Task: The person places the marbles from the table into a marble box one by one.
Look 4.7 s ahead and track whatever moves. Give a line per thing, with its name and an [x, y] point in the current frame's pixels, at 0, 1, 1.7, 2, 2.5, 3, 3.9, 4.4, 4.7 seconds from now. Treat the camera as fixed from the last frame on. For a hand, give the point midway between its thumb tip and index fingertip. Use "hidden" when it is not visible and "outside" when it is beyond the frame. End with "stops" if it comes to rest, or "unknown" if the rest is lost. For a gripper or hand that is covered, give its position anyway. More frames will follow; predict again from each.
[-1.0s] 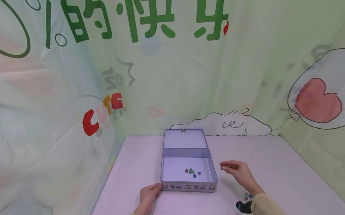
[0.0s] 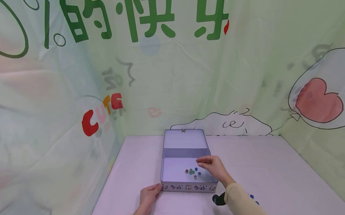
dark blue glass marble: [252, 196] [252, 196] [252, 196] [252, 196] [251, 197] [251, 196] [243, 176] [206, 165] [198, 166]
right hand: [206, 162] [227, 162] [266, 176] [261, 185] [256, 193] [256, 194] [251, 174] [214, 162] [206, 163]

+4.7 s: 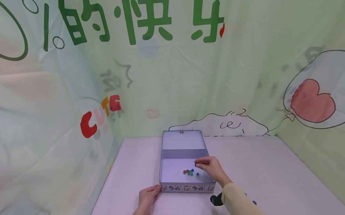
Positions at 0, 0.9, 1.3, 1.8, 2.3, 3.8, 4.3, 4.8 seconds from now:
dark blue glass marble: [196, 165] [184, 169] stops
light blue glass marble: [254, 202] [254, 202] [254, 202] [254, 202] [254, 202] [253, 195] [236, 172] [207, 164]
right hand: [204, 163] [206, 162] [220, 161] [251, 169] [255, 182] [259, 194] [244, 172] [216, 163]

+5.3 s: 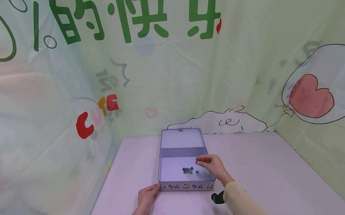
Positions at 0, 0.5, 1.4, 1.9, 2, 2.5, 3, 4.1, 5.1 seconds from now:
light blue glass marble: [197, 162] [170, 169] stops
pale green glass marble: [244, 192] [244, 192] [244, 192] [244, 192] [244, 192] [244, 192] [243, 192] [216, 163] [169, 172]
right hand: [205, 161] [205, 160] [231, 161] [249, 174] [250, 177] [250, 187] [250, 190] [227, 160] [204, 160]

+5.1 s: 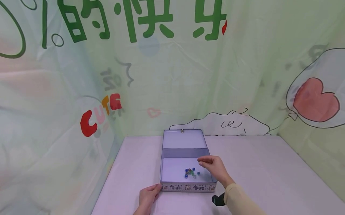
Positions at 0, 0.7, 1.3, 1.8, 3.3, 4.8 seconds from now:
amber glass marble: [246, 198] [246, 198] [246, 198] [246, 198] [243, 184] [198, 162]
right hand: [207, 161] [214, 161] [248, 166] [254, 185] [251, 182] [206, 160]

